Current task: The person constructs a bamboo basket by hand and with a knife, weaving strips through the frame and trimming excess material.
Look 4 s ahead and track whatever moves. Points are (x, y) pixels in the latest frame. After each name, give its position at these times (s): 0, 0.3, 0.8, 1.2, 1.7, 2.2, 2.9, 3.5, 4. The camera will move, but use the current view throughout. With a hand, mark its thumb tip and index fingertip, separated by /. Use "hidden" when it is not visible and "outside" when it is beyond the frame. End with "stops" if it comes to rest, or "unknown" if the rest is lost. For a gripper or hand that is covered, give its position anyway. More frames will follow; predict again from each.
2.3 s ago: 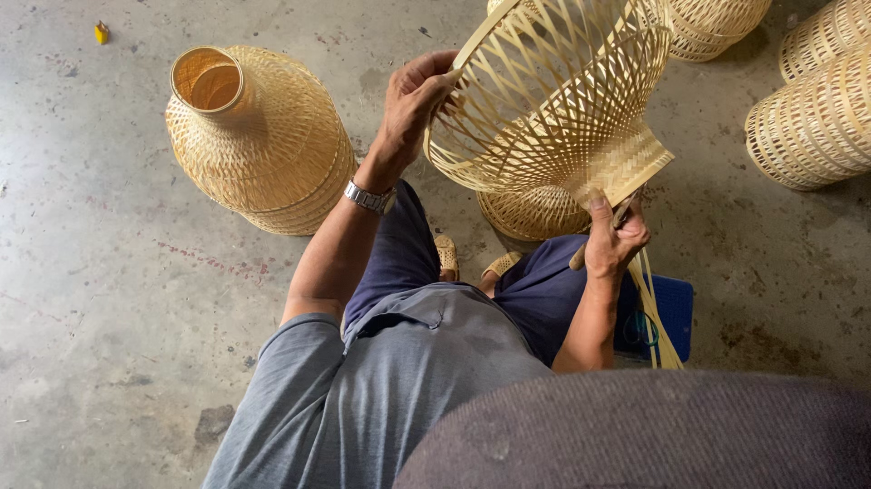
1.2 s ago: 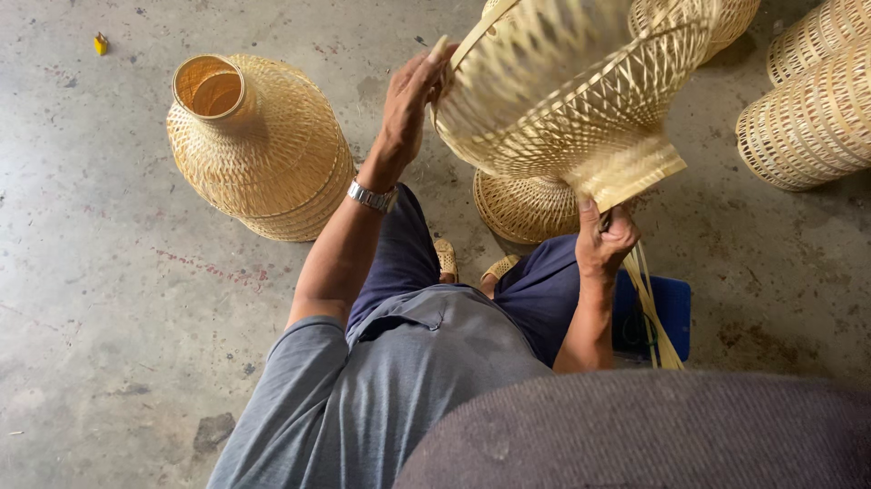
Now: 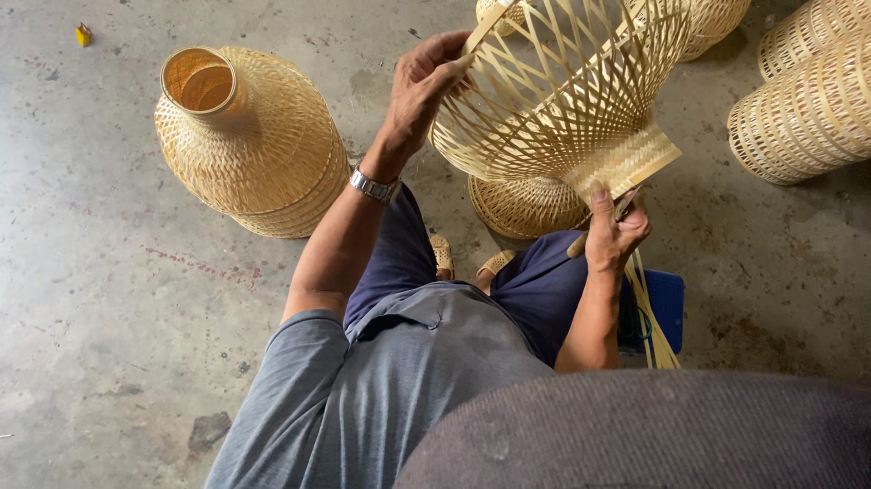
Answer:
open-weave flared bamboo basket: (566, 87) (570, 87) (568, 89) (565, 89) (555, 93) (552, 90) (548, 91) stops
left hand: (462, 62)/(472, 37) (468, 67)/(476, 46) (461, 63)/(466, 50) (461, 69)/(463, 51) (460, 64)/(466, 34) (470, 72)/(463, 30) (470, 70)/(460, 40) (458, 53)/(451, 27) (456, 51)/(461, 46)
right hand: (599, 186)/(607, 217) (598, 187)/(609, 221) (593, 190)/(605, 223) (593, 193)/(600, 222) (591, 194)/(595, 214) (583, 192)/(597, 222) stops

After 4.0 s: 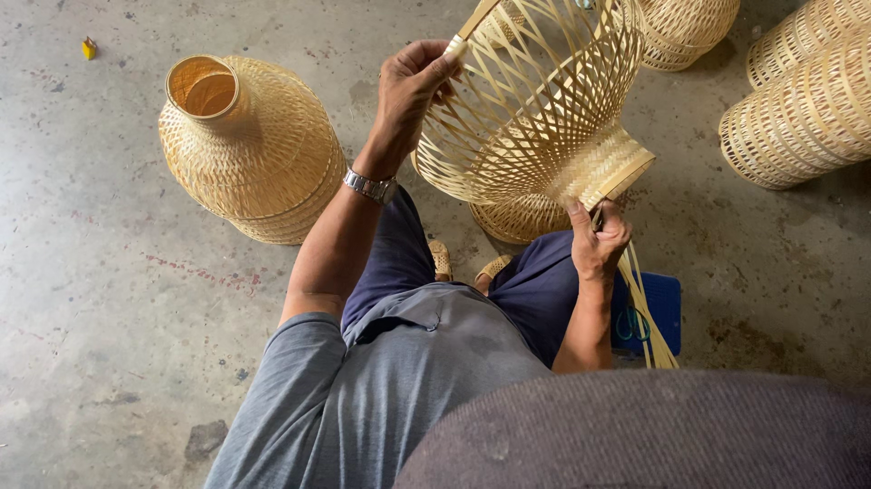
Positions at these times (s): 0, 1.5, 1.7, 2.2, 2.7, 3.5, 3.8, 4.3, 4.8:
open-weave flared bamboo basket: (536, 101) (531, 103) (531, 102) (569, 95) (563, 97) (548, 91) (535, 84) (544, 93) (537, 99)
wooden-handled knife: (595, 224) (585, 224) (587, 223) (628, 210) (632, 211) (631, 223) (602, 170) (575, 146) (570, 144)
left hand: (452, 59)/(456, 55) (433, 66)/(444, 71) (436, 69)/(445, 73) (478, 84)/(457, 26) (451, 59)/(461, 39) (457, 53)/(461, 42) (471, 57)/(476, 44) (480, 72)/(483, 57) (482, 77)/(486, 61)
right hand: (573, 199)/(589, 224) (561, 202)/(573, 221) (565, 201)/(579, 227) (608, 182)/(619, 209) (612, 182)/(619, 208) (612, 188)/(639, 174) (567, 153)/(581, 135) (533, 143)/(548, 128) (534, 135)/(547, 134)

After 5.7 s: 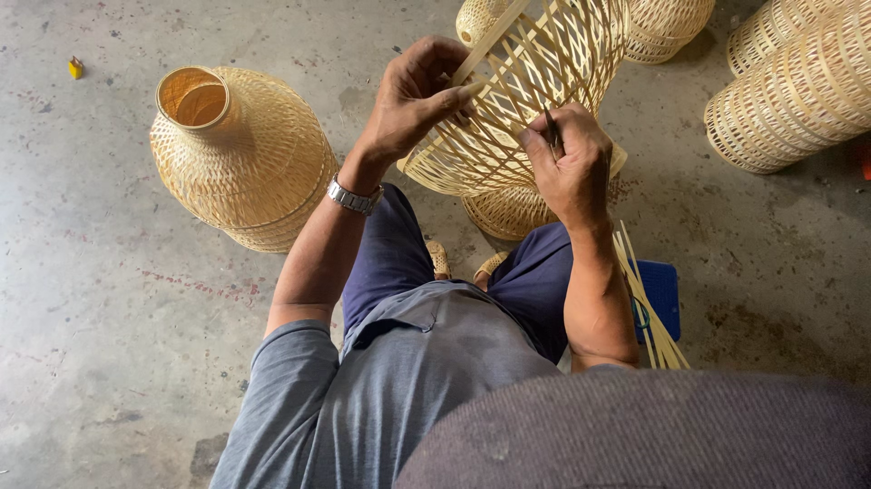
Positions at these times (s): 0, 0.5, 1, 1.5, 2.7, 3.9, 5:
open-weave flared bamboo basket: (524, 95) (526, 92) (513, 80) (518, 79) (518, 86) (529, 83) (534, 84)
wooden-handled knife: (554, 139) (547, 139) (620, 217) (599, 197) (599, 206) stops
left hand: (470, 90)/(473, 63) (471, 81)/(472, 63) (413, 61)/(412, 42) (408, 63)/(406, 45) (410, 81)/(420, 50) (404, 81)/(416, 51) (418, 72)/(419, 37)
right hand: (521, 126)/(536, 136) (520, 130)/(535, 133) (626, 149)/(634, 156) (587, 149)/(593, 161) (594, 162)/(600, 183) (597, 158)/(602, 183) (587, 169)/(594, 191)

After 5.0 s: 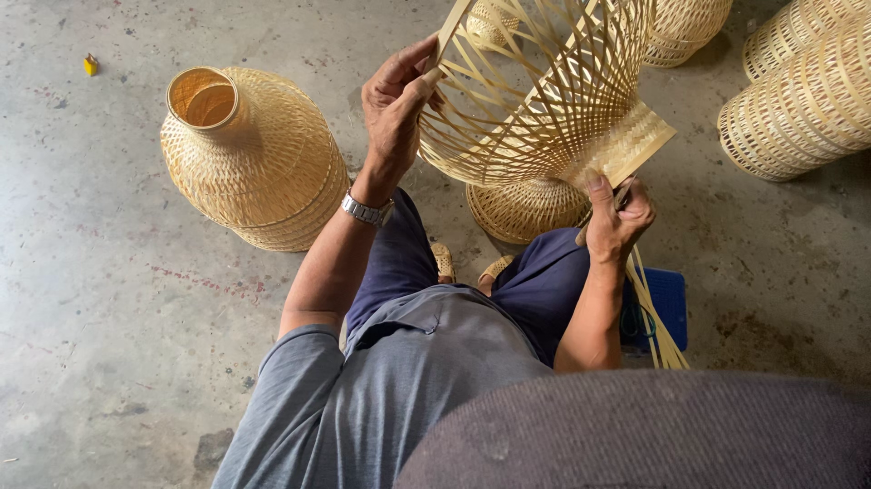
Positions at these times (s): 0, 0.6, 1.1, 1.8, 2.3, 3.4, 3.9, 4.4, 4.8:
open-weave flared bamboo basket: (544, 90) (546, 93) (548, 94) (546, 99) (542, 99) (566, 105) (564, 106) (561, 106) (548, 111)
left hand: (429, 76)/(432, 41) (447, 63)/(449, 41) (450, 55)/(458, 34) (448, 61)/(454, 45) (437, 63)/(457, 41) (514, 129)/(517, 94) (510, 127)/(511, 96) (493, 128)/(506, 96) (491, 130)/(489, 111)
right hand: (596, 174)/(603, 197) (590, 181)/(603, 206) (590, 186)/(610, 217) (586, 190)/(600, 209) (580, 192)/(597, 217) (598, 185)/(614, 219) (596, 183)/(612, 212) (599, 179)/(616, 211) (593, 180)/(608, 204)

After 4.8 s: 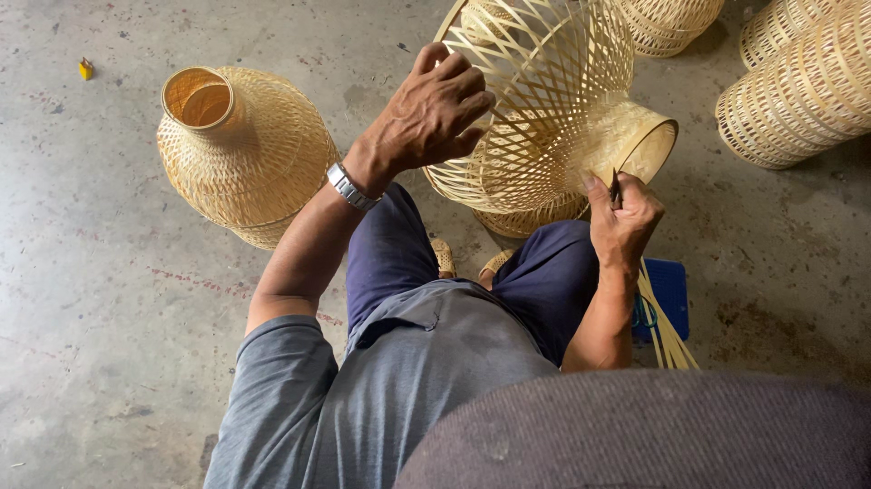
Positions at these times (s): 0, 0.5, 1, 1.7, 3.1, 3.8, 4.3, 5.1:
left hand: (484, 124)/(482, 105) (488, 117)/(474, 98) (475, 110)/(467, 76) (428, 75)/(433, 66) (420, 87)/(428, 66) (429, 89)/(427, 80) (427, 88)/(434, 71) (421, 89)/(431, 76)
right hand: (589, 172)/(605, 196) (583, 168)/(596, 187) (586, 169)/(601, 185) (592, 173)/(610, 203) (585, 184)/(602, 215) (583, 188)/(600, 214) (593, 186)/(608, 214) (589, 188)/(598, 207)

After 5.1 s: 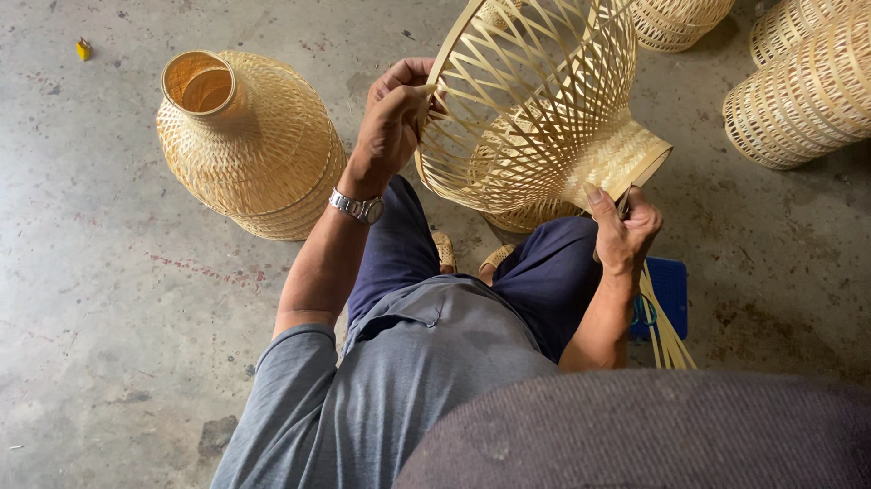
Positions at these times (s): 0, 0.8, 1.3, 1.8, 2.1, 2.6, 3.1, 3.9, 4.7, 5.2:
open-weave flared bamboo basket: (539, 103) (543, 103) (541, 103) (548, 103) (553, 99) (553, 100) (552, 95) (544, 87) (538, 83) (549, 84)
wooden-handled knife: (621, 212) (621, 211) (619, 212) (622, 210) (625, 212) (622, 217) (623, 229) (551, 140) (614, 209) (611, 209)
left hand: (428, 84)/(438, 70) (437, 84)/(441, 66) (436, 82)/(441, 68) (448, 88)/(444, 68) (429, 80)/(443, 72) (447, 83)/(447, 72) (448, 80)/(449, 66) (465, 87)/(465, 68) (431, 86)/(436, 67) (427, 96)/(436, 81)
right hand: (594, 188)/(602, 207) (594, 187)/(604, 211) (592, 187)/(603, 213) (595, 185)/(606, 208) (599, 188)/(610, 210) (595, 194)/(605, 206) (621, 185)/(640, 185) (523, 136)/(537, 123) (620, 155)/(623, 161) (619, 162)/(621, 189)

